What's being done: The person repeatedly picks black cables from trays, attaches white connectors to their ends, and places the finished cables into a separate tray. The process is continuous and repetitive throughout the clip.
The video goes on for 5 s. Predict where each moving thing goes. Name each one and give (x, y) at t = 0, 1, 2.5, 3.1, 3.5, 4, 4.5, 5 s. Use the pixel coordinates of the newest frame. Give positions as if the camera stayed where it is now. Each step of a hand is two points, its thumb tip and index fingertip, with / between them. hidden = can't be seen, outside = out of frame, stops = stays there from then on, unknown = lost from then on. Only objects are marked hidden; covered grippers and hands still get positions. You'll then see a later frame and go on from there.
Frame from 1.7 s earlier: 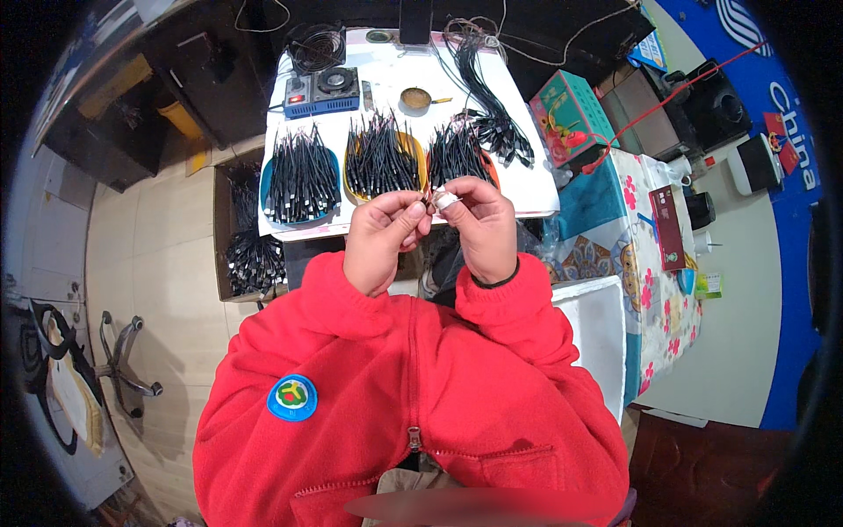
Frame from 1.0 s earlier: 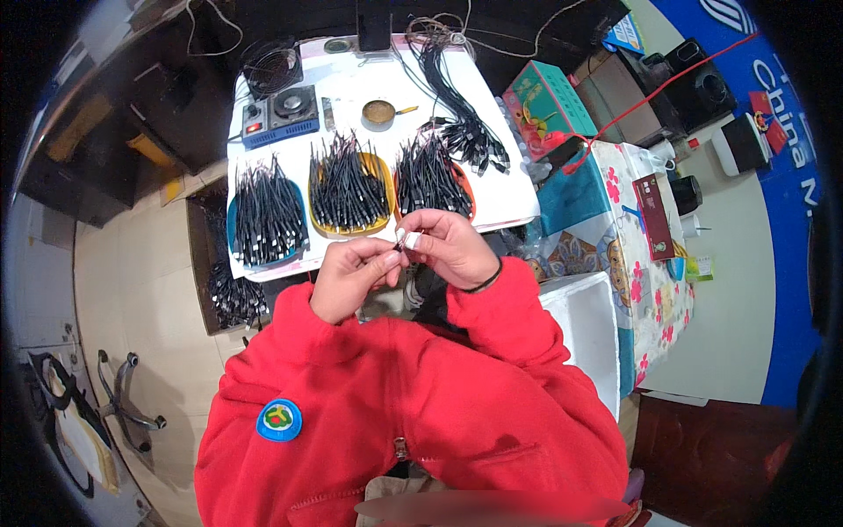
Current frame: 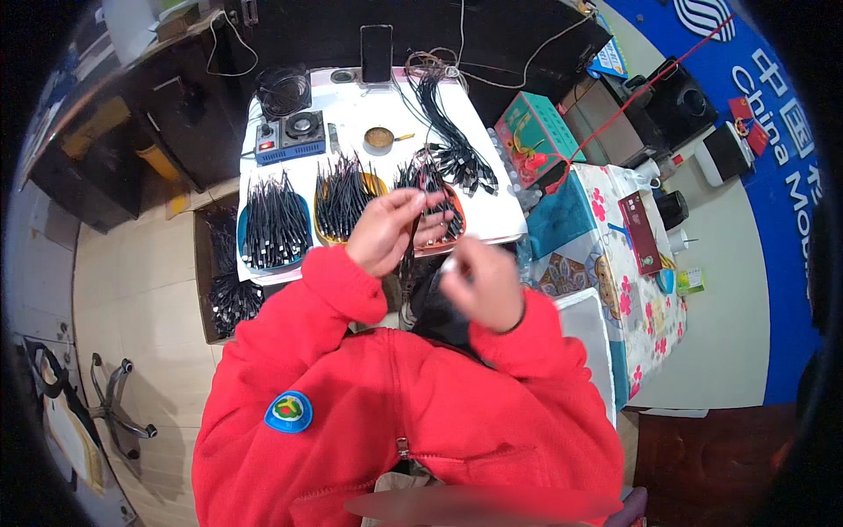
black cable bundle: (410, 250) (391, 264) (405, 284) (399, 279) (396, 272) (392, 299) (396, 301) (403, 313)
left hand: (415, 196)/(428, 200) (389, 270)/(399, 279) (400, 290)/(410, 293) (395, 280)/(406, 285) (392, 280)/(401, 283) (383, 305)/(388, 311) (389, 307)/(396, 313) (394, 316)/(401, 320)
right hand: (457, 256)/(467, 250) (430, 242)/(426, 229) (417, 273)/(407, 261) (405, 266)/(400, 247) (413, 253)/(410, 259) (434, 284)/(430, 262) (422, 299)/(412, 285) (425, 311)/(420, 301)

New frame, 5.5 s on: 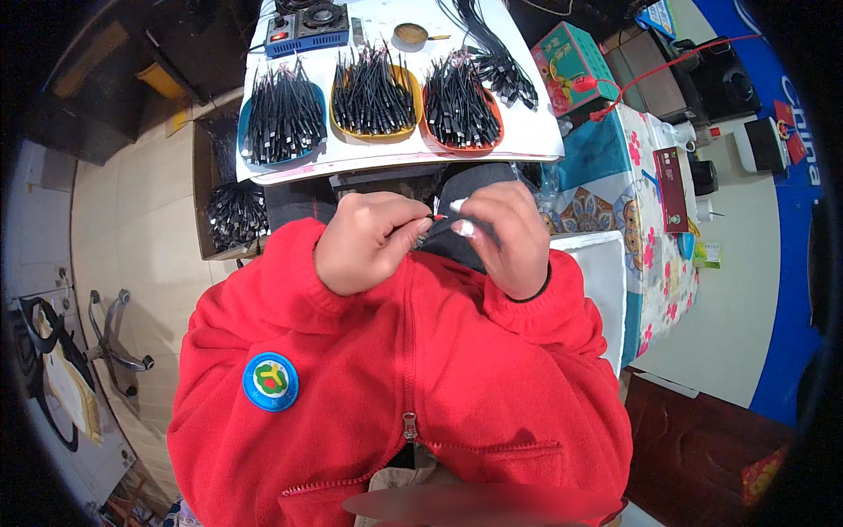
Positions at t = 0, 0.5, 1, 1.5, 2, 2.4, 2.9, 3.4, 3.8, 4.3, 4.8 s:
black cable bundle: (433, 217) (431, 216) (433, 238) (394, 256) (359, 236) (384, 255) (387, 261) (397, 240) (400, 194) (410, 164) (404, 150)
left hand: (420, 227)/(423, 217) (416, 226)/(425, 215) (415, 251)/(421, 240) (381, 260)/(393, 259) (350, 243)/(363, 232) (371, 256)/(386, 248) (370, 262)/(382, 254) (384, 241)/(396, 234) (387, 192)/(408, 195) (395, 173)/(406, 165) (381, 164)/(394, 139)
right hand: (466, 222)/(466, 205) (447, 222)/(439, 215) (449, 242)/(453, 232) (423, 254)/(409, 236) (417, 210)/(412, 190) (407, 253)/(403, 242) (416, 258)/(406, 245) (419, 245)/(410, 242) (424, 197)/(424, 176) (441, 171)/(439, 144) (425, 157)/(426, 137)

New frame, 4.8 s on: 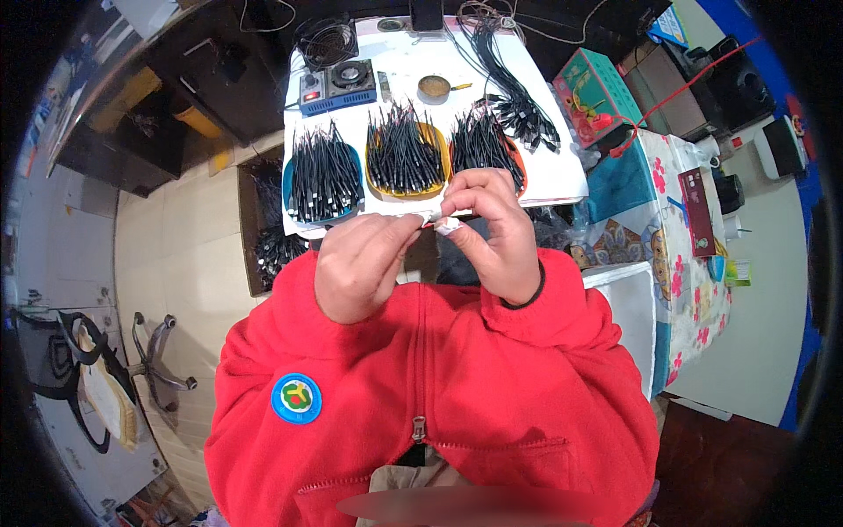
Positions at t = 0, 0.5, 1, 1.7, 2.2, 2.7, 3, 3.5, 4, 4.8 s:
black cable bundle: (428, 223) (382, 172) (383, 191) (383, 189) (348, 163) (312, 183) (315, 181) (321, 183) (460, 190) (580, 316)
left hand: (409, 237)/(418, 217) (422, 52)/(434, 47) (406, 84)/(412, 86) (412, 86)/(412, 85) (351, 70)/(351, 64) (328, 80)/(327, 74) (329, 80)/(329, 74) (332, 76)/(332, 69) (496, 144)/(490, 131) (379, 240)/(383, 230)
right hand: (447, 227)/(447, 208) (396, 258)/(372, 280) (389, 234)/(370, 225) (384, 236)/(368, 219) (369, 255)/(355, 237) (339, 273)/(326, 258) (342, 268)/(331, 254) (349, 272)/(338, 256) (435, 259)/(423, 205) (576, 333)/(577, 342)

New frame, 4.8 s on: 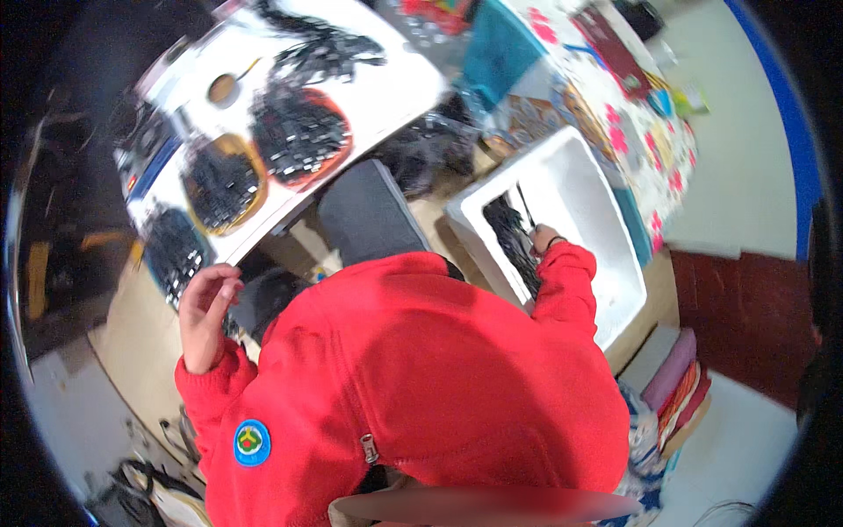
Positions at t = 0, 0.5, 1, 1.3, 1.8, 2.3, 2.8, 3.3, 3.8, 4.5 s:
short black cable with silver plug: hidden hidden hidden (160, 234) (184, 274) (211, 247) (212, 250) (225, 251) (231, 288) (250, 263)
short black cable: hidden hidden hidden (237, 174) (244, 232) (221, 257) (213, 247) (225, 249) (231, 286) (251, 262)
left hand: (230, 286)/(231, 272) (165, 233)/(162, 240) (169, 215)/(165, 230) (152, 223)/(156, 229) (161, 238)/(170, 229) (196, 245)/(201, 233) (209, 256)/(215, 248) (228, 256)/(230, 246) (226, 289)/(238, 286) (251, 272)/(261, 257)
right hand: (528, 231)/(535, 239) (506, 190)/(520, 202) (230, 172)/(248, 164) (231, 172)/(246, 165) (222, 208)/(228, 208) (237, 263)/(237, 254) (234, 244)/(232, 233) (230, 250)/(229, 241) (231, 274)/(222, 257) (246, 248)/(231, 247)

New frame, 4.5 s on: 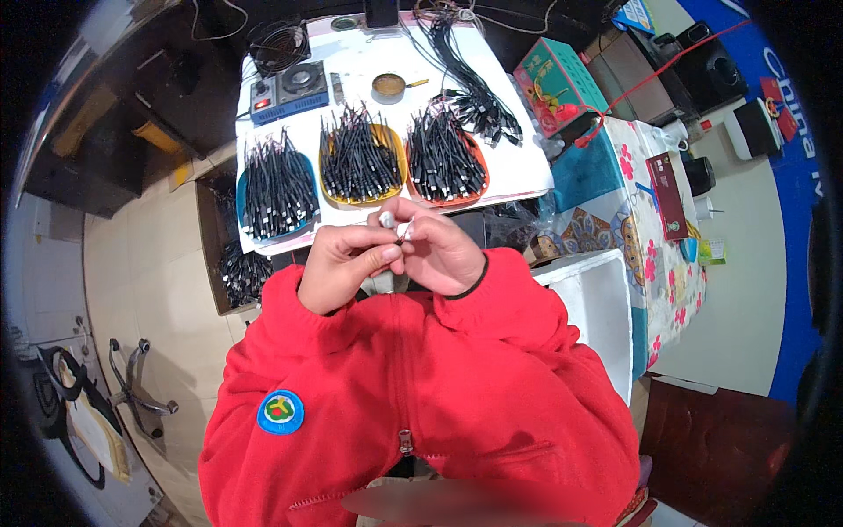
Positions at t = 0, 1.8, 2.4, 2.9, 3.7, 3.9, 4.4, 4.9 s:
short black cable with silver plug: (399, 241) (412, 216) (419, 231) (398, 205) (408, 189) (382, 140) (396, 215) (402, 206)
short black cable: (400, 241) (414, 216) (420, 231) (401, 204) (413, 189) (384, 143) (398, 214) (403, 206)
long black USB cable: hidden hidden hidden (485, 88) (442, 146) (387, 189) (398, 219) (402, 208)
left hand: (394, 249)/(407, 242) (410, 221)/(421, 220) (412, 235)/(424, 240) (400, 207)/(408, 215) (408, 129)/(424, 136) (382, 95)/(400, 97) (395, 219)/(410, 219) (399, 214)/(418, 207)
right hand: (408, 227)/(389, 219) (427, 214)/(426, 204) (431, 216)/(421, 205) (489, 88)/(494, 87) (499, 186)/(498, 177) (431, 261)/(435, 252) (446, 175)/(439, 161) (428, 198)/(423, 191)

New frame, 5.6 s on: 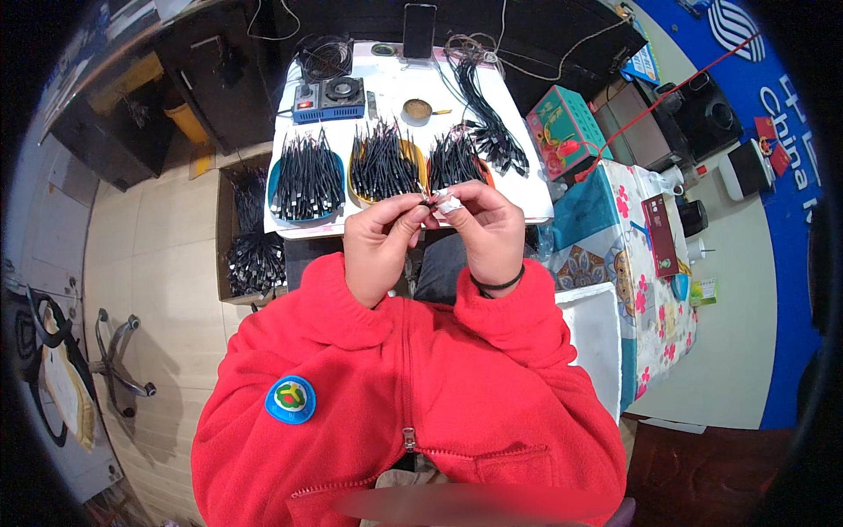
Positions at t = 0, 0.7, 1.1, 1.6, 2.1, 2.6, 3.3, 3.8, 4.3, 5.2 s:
short black cable with silver plug: (427, 204) (435, 233) (437, 237) (429, 219) (423, 238) (438, 254) (436, 258) (429, 265) (434, 279) (418, 277)
short black cable: (428, 204) (437, 233) (438, 237) (430, 219) (424, 238) (439, 254) (437, 257) (430, 265) (435, 279) (420, 277)
long black USB cable: (427, 204) (435, 233) (437, 237) (429, 219) (423, 238) (438, 254) (436, 258) (429, 265) (434, 279) (418, 277)
left hand: (422, 210)/(433, 204) (430, 238)/(437, 247) (429, 241)/(440, 244) (422, 223)/(430, 229) (417, 243)/(422, 251) (429, 258)/(434, 263) (427, 267)/(431, 266) (419, 274)/(422, 267) (421, 285)/(425, 280) (408, 274)/(418, 271)
right hand: (446, 205)/(444, 197) (456, 222)/(439, 212) (447, 220)/(431, 204) (448, 200)/(445, 194) (475, 219)/(476, 216) (460, 254)/(457, 243) (454, 259)/(454, 244) (453, 268)/(455, 248) (454, 281)/(450, 267) (441, 278)/(435, 260)

